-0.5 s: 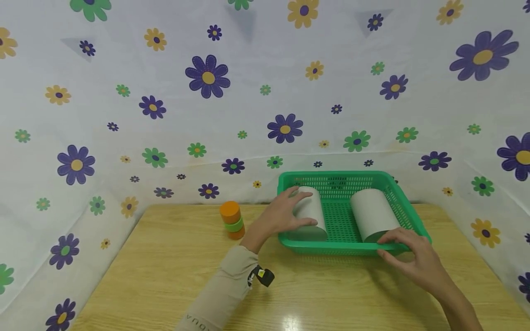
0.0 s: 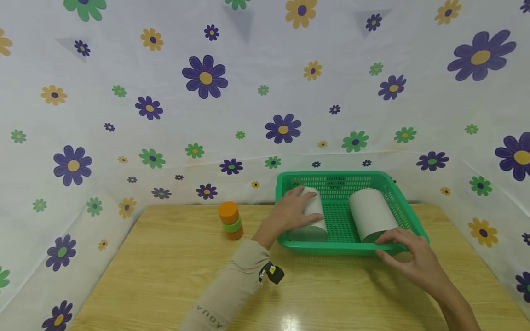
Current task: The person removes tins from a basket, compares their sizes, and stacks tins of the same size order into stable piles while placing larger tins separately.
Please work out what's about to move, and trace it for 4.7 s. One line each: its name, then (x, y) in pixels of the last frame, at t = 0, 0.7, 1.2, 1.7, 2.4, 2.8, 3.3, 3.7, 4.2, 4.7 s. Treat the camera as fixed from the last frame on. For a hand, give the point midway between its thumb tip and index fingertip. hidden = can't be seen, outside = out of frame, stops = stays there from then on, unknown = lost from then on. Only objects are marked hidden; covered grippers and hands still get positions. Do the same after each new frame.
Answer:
white cylindrical tin: (308, 214) (311, 215) (311, 214) (309, 215) (312, 200) (312, 193) (305, 192) (293, 189) (266, 192) (236, 196)
left hand: (320, 203) (322, 196) (319, 194) (319, 195) (320, 182) (316, 176) (307, 175) (294, 173) (270, 179) (240, 188)

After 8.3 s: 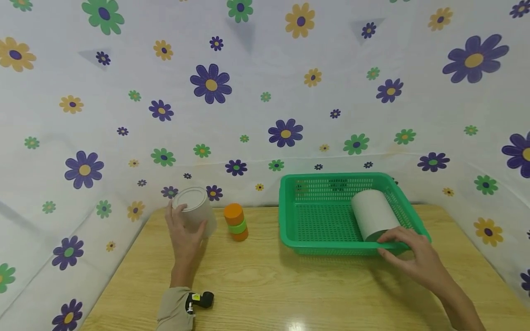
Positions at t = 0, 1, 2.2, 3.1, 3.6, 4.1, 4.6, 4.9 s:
left hand: (199, 211) (195, 194) (293, 194) (350, 185) (363, 189) (370, 196) (372, 198) (372, 193)

